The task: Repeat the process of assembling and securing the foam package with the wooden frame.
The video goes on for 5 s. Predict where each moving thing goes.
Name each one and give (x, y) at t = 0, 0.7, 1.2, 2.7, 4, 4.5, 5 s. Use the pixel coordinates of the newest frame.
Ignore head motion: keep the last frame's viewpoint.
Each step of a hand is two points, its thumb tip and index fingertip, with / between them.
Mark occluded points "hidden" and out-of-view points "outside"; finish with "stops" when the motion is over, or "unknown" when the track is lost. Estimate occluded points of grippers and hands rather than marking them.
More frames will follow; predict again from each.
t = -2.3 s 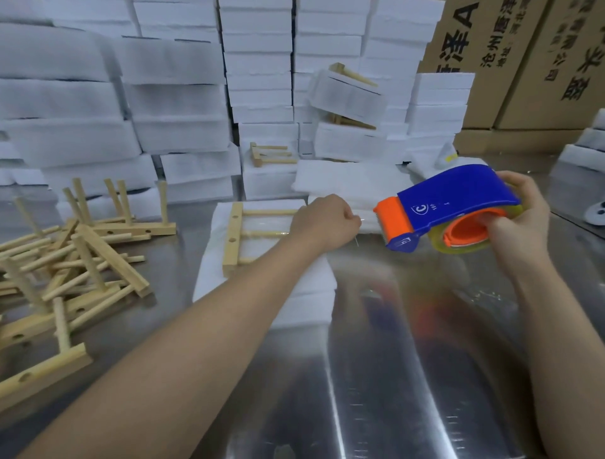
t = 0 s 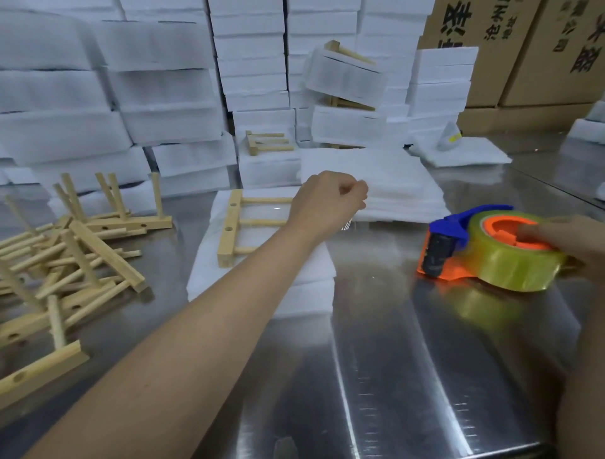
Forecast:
white foam package with taped wooden frame: (260, 251) (260, 251) (260, 251) (256, 225) (266, 136) (260, 117) (262, 125)
left hand: (360, 182)/(366, 202) (347, 160)/(365, 196) (356, 165)/(342, 148) (190, 202)/(196, 171) (241, 223)/(253, 211) (239, 222)/(254, 234) (238, 219)/(253, 244)
right hand: (496, 237)/(516, 244) (364, 204)/(380, 198) (348, 239)/(354, 225) (323, 192)/(276, 209) (292, 191)/(279, 132) (282, 141)/(265, 102) (282, 151)/(271, 113)

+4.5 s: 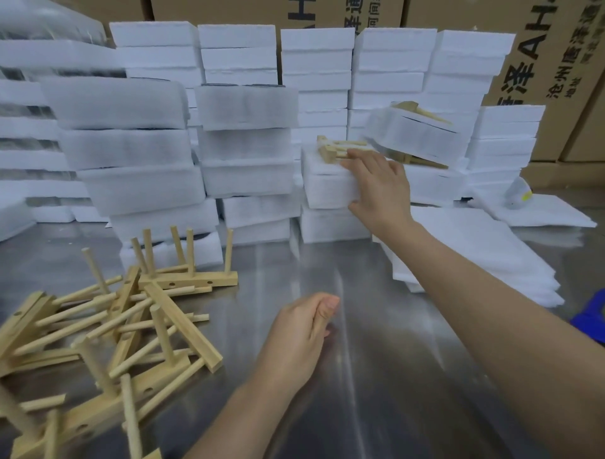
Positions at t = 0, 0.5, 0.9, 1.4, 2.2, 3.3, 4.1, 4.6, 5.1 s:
white foam tray of glass cups: (248, 107) (248, 107) (248, 107) (235, 107) (349, 340) (361, 376) (361, 383) stops
white foam sheet: hidden hidden hidden hidden (493, 275) (355, 327) (360, 336) (359, 340) (360, 343)
left hand: (331, 299)/(343, 312) (328, 294)/(337, 320) (326, 291)/(333, 318) (328, 289)/(328, 321) (303, 303)/(290, 282) (298, 311)/(305, 280) (299, 296)/(288, 267) (338, 310)/(293, 274) (336, 308)/(305, 275)
right hand: (361, 201)/(346, 161) (350, 206)/(342, 169) (306, 137)/(327, 140) (248, 113)/(250, 85) (396, 301)/(391, 291) (406, 292)/(396, 291) (382, 328)/(372, 270) (374, 334)/(358, 283) (367, 328)/(360, 289)

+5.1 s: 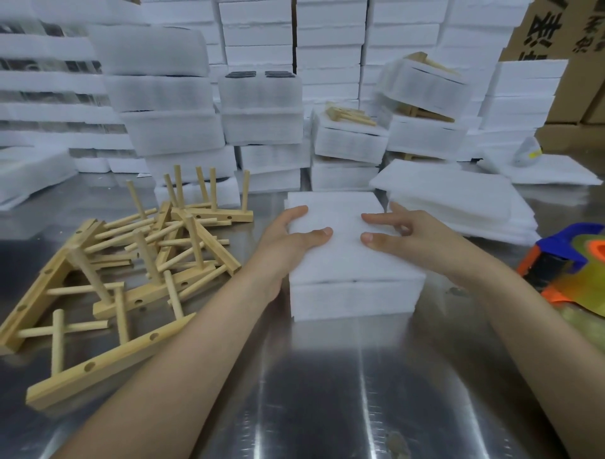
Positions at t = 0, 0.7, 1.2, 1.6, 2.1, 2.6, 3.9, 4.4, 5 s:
blue and orange tape dispenser: (570, 270) (570, 270) (570, 270) (570, 270) (570, 270) (570, 270) (570, 270) (570, 270) (461, 202)
wooden frame with three pegs: (153, 287) (133, 286) (245, 150) (325, 177) (374, 160) (335, 220) (327, 219) stops
left hand: (334, 225)/(310, 203) (197, 237)/(184, 203) (198, 128)/(192, 106) (278, 156)/(271, 121) (302, 209)/(291, 198) (305, 223)/(305, 215) unknown
right hand: (357, 238)/(356, 214) (339, 249)/(321, 220) (338, 248)/(322, 218) (342, 231)/(344, 202) (361, 206)/(375, 216) (351, 249)/(325, 231) unknown

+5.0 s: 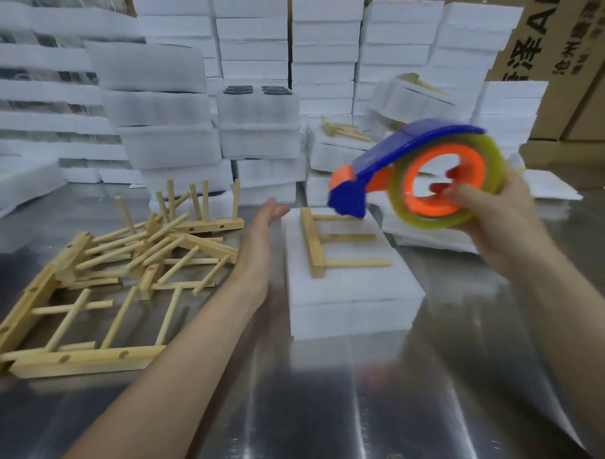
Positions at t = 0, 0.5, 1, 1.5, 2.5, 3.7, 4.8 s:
blue and orange tape dispenser: (445, 217) (399, 185) (397, 183) (391, 187) (435, 182) (424, 208) (429, 211)

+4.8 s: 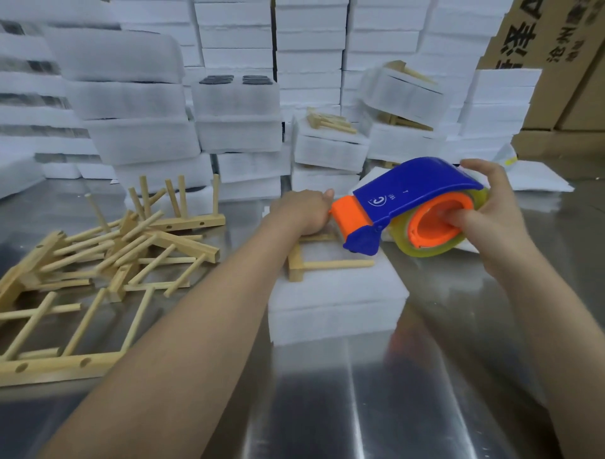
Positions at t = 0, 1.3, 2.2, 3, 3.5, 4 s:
blue and orange tape dispenser: (411, 206) (449, 235) (513, 251) (524, 251) (531, 274) (538, 294)
left hand: (325, 191)/(318, 198) (345, 205)/(322, 202) (413, 205)/(379, 225) (433, 244)/(425, 250) (437, 221)/(445, 240) (451, 189)/(451, 246)
right hand: (442, 212)/(459, 162) (501, 245)/(487, 198) (545, 269)/(574, 214) (544, 255)/(596, 211) unknown

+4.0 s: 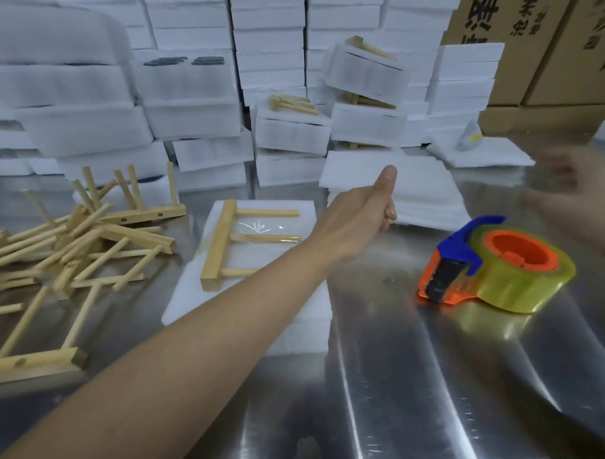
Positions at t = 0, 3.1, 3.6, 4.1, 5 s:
white foam tray of glass cups: (265, 303) hidden hidden (256, 236) (242, 26)
white foam sheet: (253, 260) hidden hidden (239, 200) outside
wooden frame with three pegs: (238, 241) hidden hidden (214, 178) outside

